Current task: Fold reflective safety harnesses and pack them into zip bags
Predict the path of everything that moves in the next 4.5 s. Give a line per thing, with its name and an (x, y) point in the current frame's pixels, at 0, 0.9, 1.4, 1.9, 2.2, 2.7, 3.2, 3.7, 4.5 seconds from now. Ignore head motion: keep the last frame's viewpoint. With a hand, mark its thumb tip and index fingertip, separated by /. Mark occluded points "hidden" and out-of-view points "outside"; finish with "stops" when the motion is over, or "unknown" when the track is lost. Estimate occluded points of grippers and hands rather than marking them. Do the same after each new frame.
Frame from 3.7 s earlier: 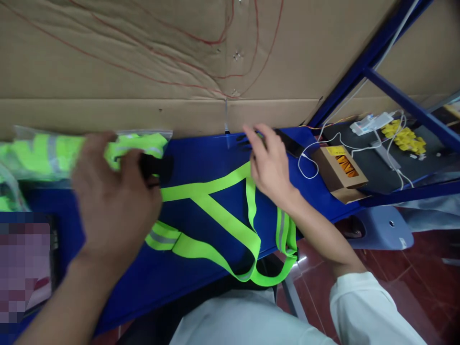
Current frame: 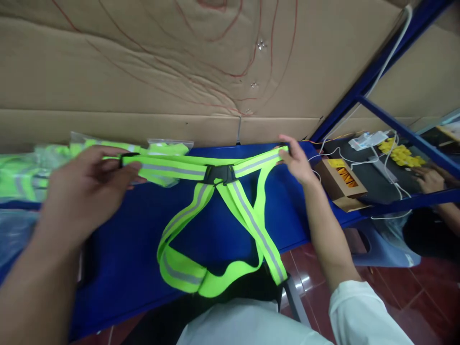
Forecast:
right hand: (280, 150)/(278, 135) (224, 197)/(216, 179) (225, 170)/(225, 158) (227, 166)/(230, 154) (231, 162)/(233, 153) (234, 157)/(236, 150) (226, 277)/(223, 234) (250, 241)/(243, 227) (246, 217)/(242, 201)

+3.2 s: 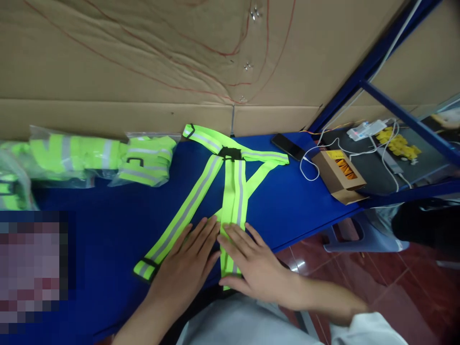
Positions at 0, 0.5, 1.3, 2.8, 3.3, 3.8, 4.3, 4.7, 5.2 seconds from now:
neon green reflective safety harness: (230, 199) (228, 205) (227, 204) (226, 200) (227, 198) (212, 141) (219, 145) (212, 229) (202, 221)
left hand: (218, 250)/(223, 224) (221, 235)/(223, 223) (208, 241)/(215, 227) (213, 175)/(216, 171) (233, 149)/(232, 126) unknown
right hand: (224, 280)/(219, 235) (248, 241)/(240, 226) (243, 215)/(239, 198) (268, 157)/(265, 154) (232, 158)/(227, 136) outside outside/(194, 15) (249, 120)/(236, 141) (241, 157)/(242, 160)

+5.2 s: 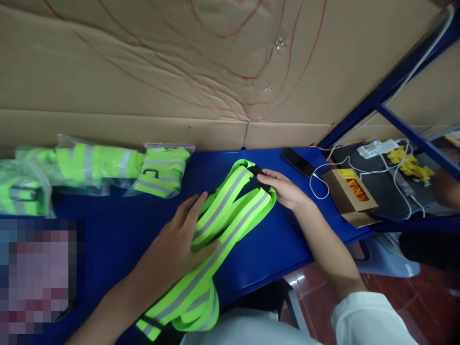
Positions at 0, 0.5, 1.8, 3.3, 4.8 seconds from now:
neon green reflective safety harness: (212, 240) (221, 219) (193, 205) (211, 220) (217, 207)
left hand: (218, 240)/(205, 197) (236, 264)/(235, 229) (243, 215)/(230, 188) (245, 212)/(245, 191) (186, 250)/(196, 219)
right hand: (254, 176)/(253, 177) (259, 172)/(261, 172) (256, 175)/(257, 177) (251, 180)/(243, 171) (261, 176)/(258, 168)

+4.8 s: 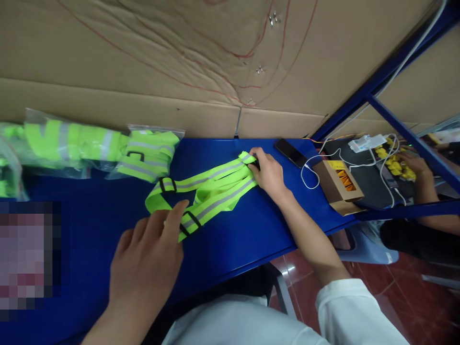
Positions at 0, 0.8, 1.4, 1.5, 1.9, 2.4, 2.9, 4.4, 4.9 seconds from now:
neon green reflective safety harness: (207, 194) (216, 198) (198, 197) (201, 200) (199, 201) (196, 210) (199, 213) (220, 218) (224, 233)
left hand: (173, 234)/(184, 204) (210, 232)/(201, 212) (158, 245)/(162, 231) (168, 247)/(166, 237) (167, 248)/(166, 257) (168, 256)/(165, 230) (169, 275)/(177, 249) (214, 219)/(220, 219) (236, 213)/(227, 191)

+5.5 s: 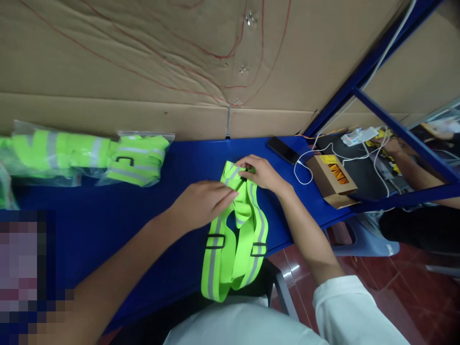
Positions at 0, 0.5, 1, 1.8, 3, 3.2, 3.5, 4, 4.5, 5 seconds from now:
neon green reflective safety harness: (234, 230) (245, 222) (233, 225) (234, 236) (240, 228) (242, 230) (244, 230) (242, 229) (246, 228) (248, 225)
left hand: (234, 196)/(232, 199) (262, 230)/(269, 214) (251, 232)/(255, 215) (248, 223)/(251, 207) (216, 197)/(215, 175) (212, 197)/(214, 176) (211, 197)/(218, 176) (211, 193)/(208, 182) (218, 199)/(218, 184) (223, 201)/(221, 186)
right hand: (240, 173)/(236, 167) (232, 174)/(230, 159) (219, 173)/(218, 161) (220, 186)/(213, 183) (229, 182)/(222, 177) (228, 184)/(222, 180) (229, 188)/(222, 182) (222, 199)/(219, 185) (230, 184)/(221, 179) (234, 197)/(235, 179)

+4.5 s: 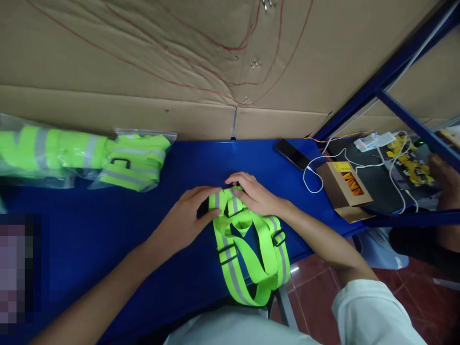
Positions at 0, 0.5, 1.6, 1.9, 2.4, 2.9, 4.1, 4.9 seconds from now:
neon green reflective safety harness: (249, 241) (251, 238) (240, 214) (236, 201) (227, 196) (226, 192) (233, 203) (222, 201)
left hand: (219, 207)/(220, 190) (225, 210)/(223, 192) (227, 203)/(218, 182) (221, 192)/(221, 176) (219, 200)/(223, 194) (218, 193)/(220, 168) (225, 210)/(231, 185) (223, 219)/(228, 204)
right hand: (233, 191)/(224, 185) (238, 206)/(239, 185) (243, 199)/(237, 174) (240, 188)/(240, 172) (239, 190)/(230, 174) (236, 194)/(233, 168) (237, 205)/(234, 193) (232, 214)/(231, 207)

